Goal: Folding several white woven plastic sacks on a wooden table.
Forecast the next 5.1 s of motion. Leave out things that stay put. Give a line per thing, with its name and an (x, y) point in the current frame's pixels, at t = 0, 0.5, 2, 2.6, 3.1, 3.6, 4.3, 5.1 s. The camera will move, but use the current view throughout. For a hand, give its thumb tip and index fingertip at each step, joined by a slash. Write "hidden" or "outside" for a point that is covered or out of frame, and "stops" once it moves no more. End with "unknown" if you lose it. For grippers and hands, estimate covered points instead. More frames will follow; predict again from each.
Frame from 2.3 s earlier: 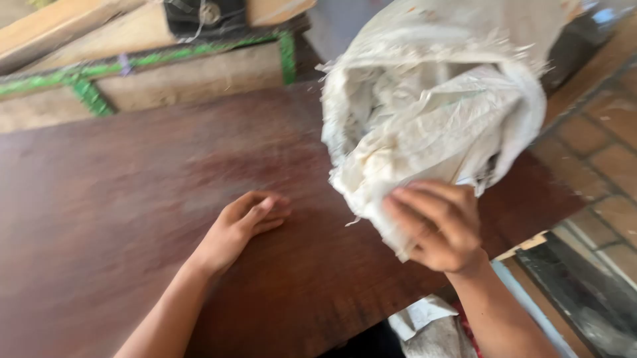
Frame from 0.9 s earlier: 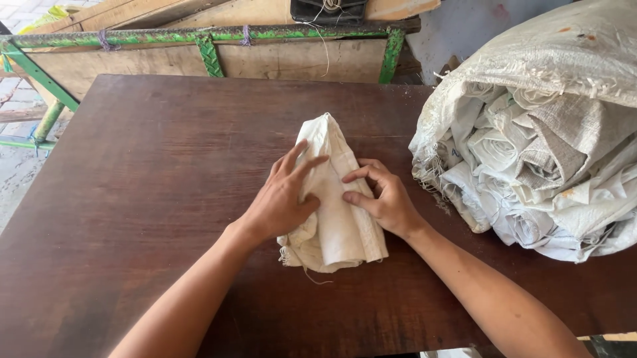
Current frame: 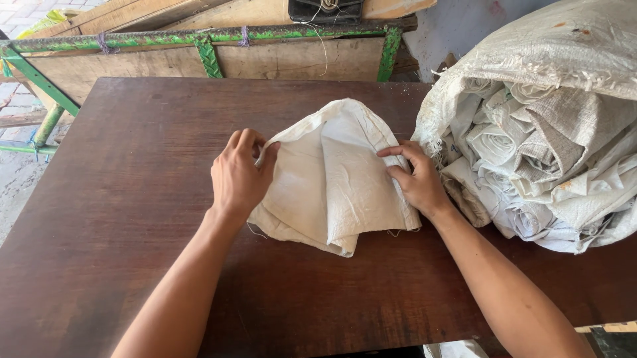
white woven sack with blue print: (333, 179) (340, 176) (336, 161) (307, 160) (308, 146) (315, 162) (308, 129) (268, 145)
left hand: (276, 144)/(261, 149) (315, 176)/(287, 152) (258, 147)/(247, 133) (233, 120)/(216, 122) (263, 139)/(274, 137) (310, 178)/(313, 141) (202, 133)/(192, 121) (297, 194)/(275, 147)
right hand: (386, 171)/(380, 158) (374, 168)/(392, 134) (385, 173)/(387, 153) (392, 156)/(399, 143) (411, 160)/(393, 140) (360, 184)/(363, 154) (417, 140)/(415, 131) (363, 190)/(365, 183)

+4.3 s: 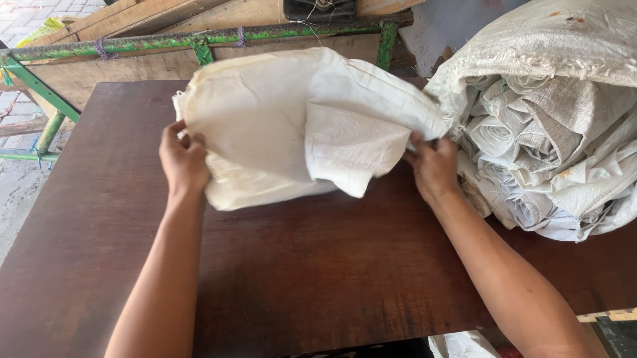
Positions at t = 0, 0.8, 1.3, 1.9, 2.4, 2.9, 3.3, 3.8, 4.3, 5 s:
white woven sack with blue print: (304, 127) (265, 144) (257, 155) (256, 159) (263, 162) (292, 150) (309, 141) (275, 152) (274, 151) (261, 152)
left hand: (198, 135)/(189, 124) (294, 192)/(271, 146) (236, 133)/(247, 139) (166, 118)/(201, 107) (207, 133)/(214, 137) (179, 124)/(219, 111) (287, 186)/(267, 151) (260, 173)/(237, 148) (234, 148)/(207, 131) (158, 131)/(145, 133)
right hand: (413, 134)/(411, 125) (361, 186)/(363, 179) (333, 215)/(337, 164) (346, 198)/(347, 178) (333, 225)/(343, 202) (372, 156)/(362, 159) (395, 143)/(390, 146) (383, 154)/(391, 167) (342, 195)/(345, 174) (344, 192)/(346, 161)

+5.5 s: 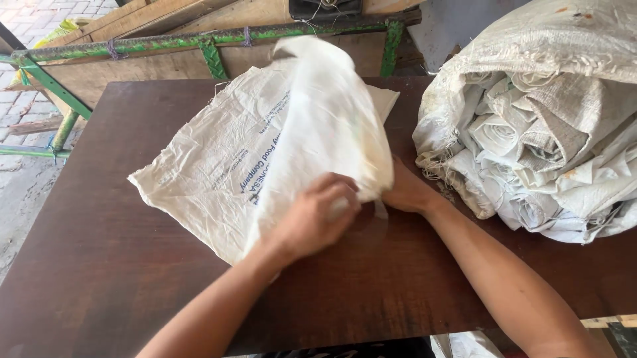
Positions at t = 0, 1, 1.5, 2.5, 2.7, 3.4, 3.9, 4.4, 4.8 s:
large sack stuffed with rolled sacks: (535, 119) (574, 108) (575, 94) (561, 96) (561, 92) (559, 100) (563, 105) (557, 114) (566, 111)
left hand: (354, 205)/(356, 201) (388, 160)/(374, 117) (477, 97)/(476, 60) (433, 83)/(454, 67) (435, 81)/(454, 59) (454, 52)/(468, 43) (454, 50)/(469, 40) (455, 50)/(477, 45) (450, 67)/(466, 49)
right hand: (352, 195)/(348, 162) (617, 168)/outside (590, 138)/outside (604, 134)/outside (609, 128)/outside outside outside outside outside

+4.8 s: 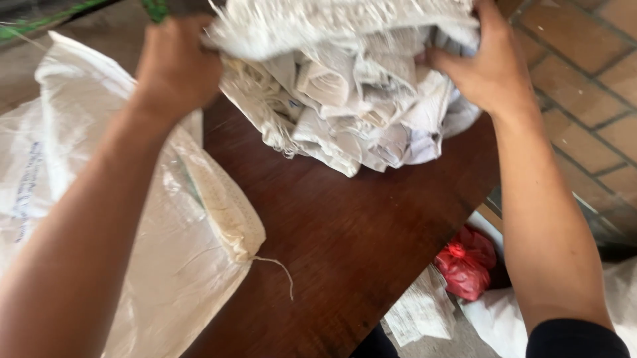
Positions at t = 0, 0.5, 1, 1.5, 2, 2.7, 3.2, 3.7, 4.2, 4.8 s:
white woven sack with blue print: (139, 219) (139, 219) (95, 271) (76, 297) (17, 323) (41, 300) (46, 323) (49, 320) (41, 329) outside
large sack stuffed with rolled sacks: (348, 60) (203, 186) stops
left hand: (207, 55)/(212, 23) (49, 158)/(27, 115) outside outside outside (25, 333)/(16, 295) outside (88, 323)/(51, 287) (55, 321)/(80, 276) outside
right hand: (424, 62)/(455, 5) (368, 81)/(397, 2) (158, 298)/(123, 230) (192, 278)/(163, 211) (174, 283)/(162, 215) (221, 185)/(214, 165) (208, 187)/(247, 176) (156, 166)/(144, 150) outside outside

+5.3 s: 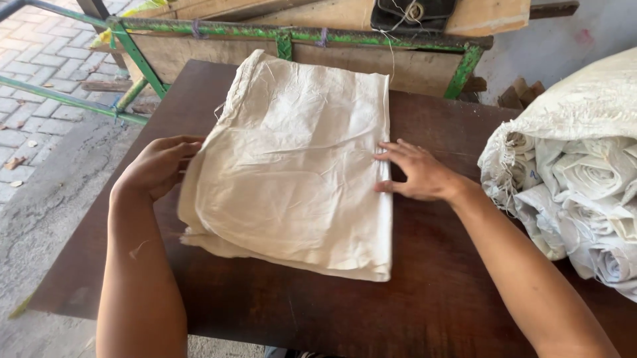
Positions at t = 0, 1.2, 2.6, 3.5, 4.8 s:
white woven sack with blue print: (297, 169) (327, 175) (337, 181) (342, 187) (344, 185)
left hand: (194, 143)/(209, 142) (258, 146)/(235, 133) (267, 142)/(252, 133) (268, 143)/(260, 137) (262, 148)/(263, 143)
right hand: (379, 191)/(375, 157) (394, 178)/(402, 142) (403, 158)/(421, 151) (419, 158)/(428, 127) (424, 155)/(426, 148)

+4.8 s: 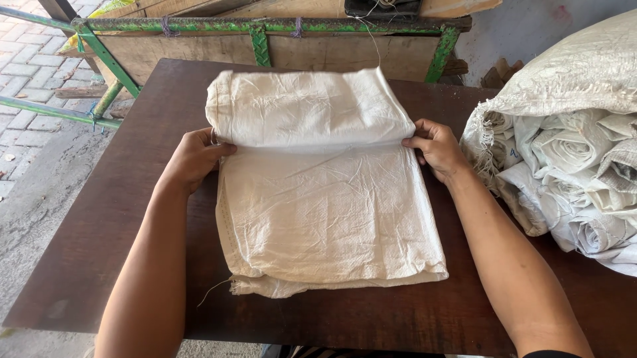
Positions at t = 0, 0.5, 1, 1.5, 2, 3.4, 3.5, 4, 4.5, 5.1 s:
white woven sack with blue print: (323, 179) (327, 191) (322, 184) (316, 165) (318, 184) (306, 151) (310, 156) (314, 169) (307, 174) (304, 174)
left hand: (235, 147)/(236, 140) (240, 142)/(234, 132) (233, 141)/(235, 129) (230, 134)/(232, 131) (227, 134)/(228, 127) (233, 134)/(222, 91) (234, 141)/(229, 99) (224, 141)/(234, 112) (218, 133)/(200, 109) (328, 171)/(319, 130)
right hand: (404, 142)/(405, 136) (400, 141)/(399, 130) (402, 144)/(403, 122) (399, 142)/(397, 128) (403, 141)/(403, 138) (415, 124)/(409, 119) (408, 129)/(408, 120) (414, 138)/(406, 128) (401, 133)/(402, 148) (329, 191)/(340, 139)

